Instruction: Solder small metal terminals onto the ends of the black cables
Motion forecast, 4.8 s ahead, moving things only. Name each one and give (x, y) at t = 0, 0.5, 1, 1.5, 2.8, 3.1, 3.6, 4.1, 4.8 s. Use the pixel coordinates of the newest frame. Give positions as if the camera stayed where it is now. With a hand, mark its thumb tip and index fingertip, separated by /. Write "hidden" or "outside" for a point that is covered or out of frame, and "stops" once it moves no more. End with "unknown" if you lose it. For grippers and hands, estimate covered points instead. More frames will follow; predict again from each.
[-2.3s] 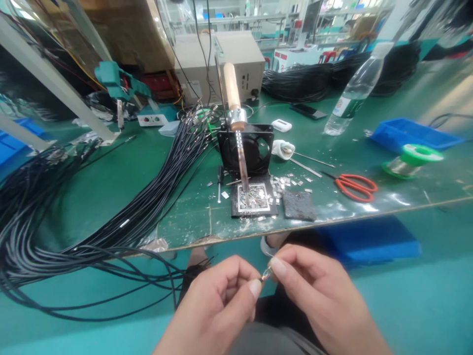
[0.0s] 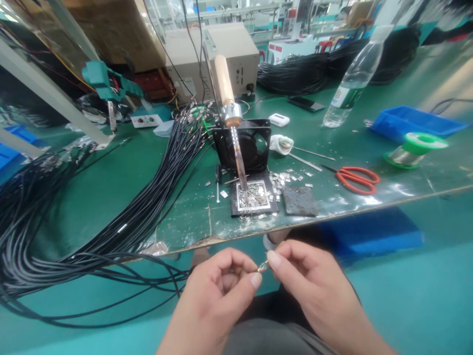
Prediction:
short black cable with metal terminal: (263, 266) (266, 272) (267, 268) (265, 262) (253, 228) (254, 226) (254, 227) (252, 221) (250, 215)
left hand: (264, 271)/(256, 280) (256, 275)/(262, 285) (257, 271)/(263, 281) (261, 261)/(261, 285) (249, 222)/(248, 234) (252, 224)/(249, 239) (248, 219)/(247, 232) (250, 213)/(247, 232) (247, 211)/(243, 229)
right hand: (266, 252)/(275, 277) (270, 267)/(269, 275) (272, 259)/(274, 278) (269, 250)/(278, 275) (263, 228)/(264, 240) (260, 234)/(257, 242) (270, 228)/(269, 236) (264, 222)/(260, 226) (261, 217)/(256, 220)

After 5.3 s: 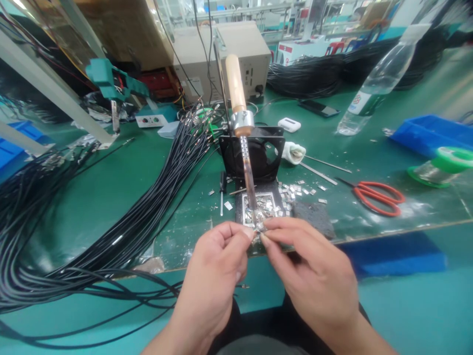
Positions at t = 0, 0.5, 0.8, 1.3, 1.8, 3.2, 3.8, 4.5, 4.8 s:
left hand: (256, 228)/(249, 248) (256, 225)/(248, 247) (256, 226)/(249, 247) (255, 227)/(249, 247) (256, 229)/(248, 249) (259, 226)/(255, 243) (256, 226)/(257, 242) stops
right hand: (271, 237)/(265, 242) (271, 236)/(265, 241) (270, 236)/(264, 241) (271, 234)/(266, 240) (262, 223)/(269, 236) (261, 219)/(268, 231) stops

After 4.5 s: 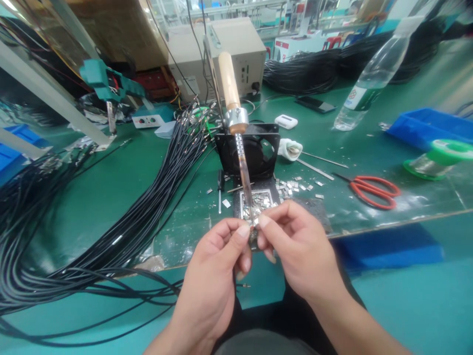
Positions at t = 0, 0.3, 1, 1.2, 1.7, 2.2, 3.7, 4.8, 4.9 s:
short black cable with metal terminal: (253, 227) (253, 227) (253, 226) (253, 226) (253, 225) (255, 237) (259, 258) stops
left hand: (253, 222)/(252, 238) (255, 222)/(254, 235) (253, 222)/(254, 236) (255, 221)/(256, 234) (252, 220)/(253, 234) (263, 232)/(260, 248) (256, 259)/(258, 266) stops
right hand: (257, 215)/(266, 227) (257, 215)/(265, 227) (255, 217)/(265, 227) (256, 218)/(265, 226) (256, 215)/(264, 225) (259, 224)/(266, 237) (269, 263)/(272, 277) (266, 256)/(272, 271) (266, 255)/(273, 272)

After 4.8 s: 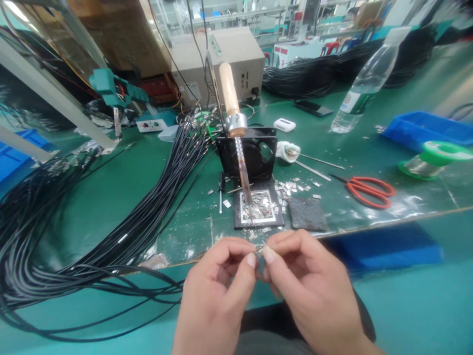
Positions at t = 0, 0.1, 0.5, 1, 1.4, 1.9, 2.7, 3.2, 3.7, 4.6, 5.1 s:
short black cable with metal terminal: (259, 251) (259, 252) (261, 251) (265, 251) (262, 253) (265, 261) (254, 235) (252, 226) stops
left hand: (256, 253)/(259, 259) (256, 252)/(258, 258) (257, 249)/(262, 255) (267, 250)/(265, 262) (262, 252)/(263, 261) (267, 262)/(262, 270) (252, 234)/(253, 238) (252, 223)/(254, 228) (250, 221)/(254, 225) (250, 220)/(254, 225) (252, 224)/(254, 228)
right hand: (264, 251)/(270, 265) (264, 250)/(271, 266) (265, 241)/(271, 255) (264, 245)/(274, 262) (266, 243)/(272, 260) (264, 250)/(274, 270) (251, 234)/(262, 253) (250, 223)/(256, 243) (248, 223)/(254, 242) (248, 224)/(251, 240) (249, 227)/(252, 246)

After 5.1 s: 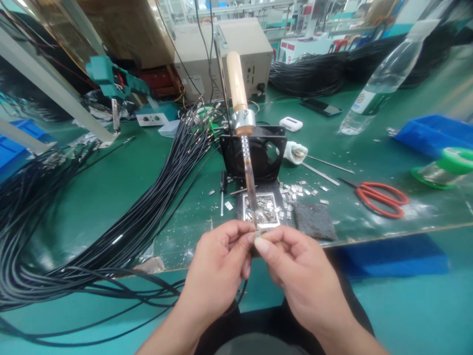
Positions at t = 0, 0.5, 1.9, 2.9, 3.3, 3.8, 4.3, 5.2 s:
short black cable with metal terminal: (257, 234) (256, 231) (257, 231) (260, 239) (268, 257) (263, 260) (264, 256) (264, 253)
left hand: (256, 230)/(257, 234) (254, 226)/(255, 232) (254, 228)/(253, 230) (257, 234)/(257, 237) (263, 260)/(261, 263) (259, 267)/(257, 267) (260, 258)/(259, 268) (262, 253)/(254, 274)
right hand: (254, 236)/(256, 255) (255, 231)/(257, 250) (255, 233)/(257, 253) (258, 244)/(260, 258) (273, 250)/(272, 262) (268, 249)/(267, 259) (267, 253)/(264, 259) (269, 247)/(266, 261)

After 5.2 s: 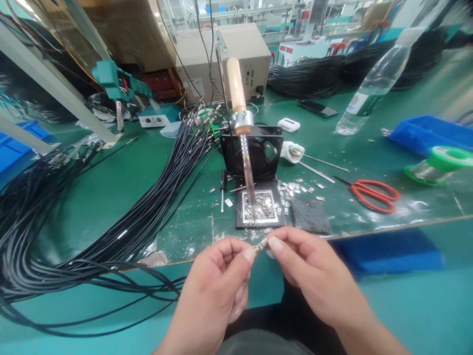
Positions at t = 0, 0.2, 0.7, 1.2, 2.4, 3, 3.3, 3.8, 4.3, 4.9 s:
short black cable with metal terminal: (262, 245) (262, 244) (261, 243) (260, 242) (258, 229) (256, 224) stops
left hand: (260, 243)/(253, 264) (263, 243)/(254, 260) (263, 242)/(252, 252) (265, 238)/(251, 252) (261, 225)/(243, 241) (261, 221)/(244, 234) (261, 218)/(243, 233) (261, 219)/(242, 233) (263, 219)/(243, 233) (262, 222)/(244, 237)
right hand: (267, 238)/(264, 253) (266, 237)/(266, 254) (266, 237)/(267, 255) (262, 234)/(272, 253) (270, 231)/(267, 239) (269, 234)/(265, 241) (267, 233)/(263, 239) (268, 232)/(264, 238) (267, 231)/(263, 237) (261, 214)/(266, 226)

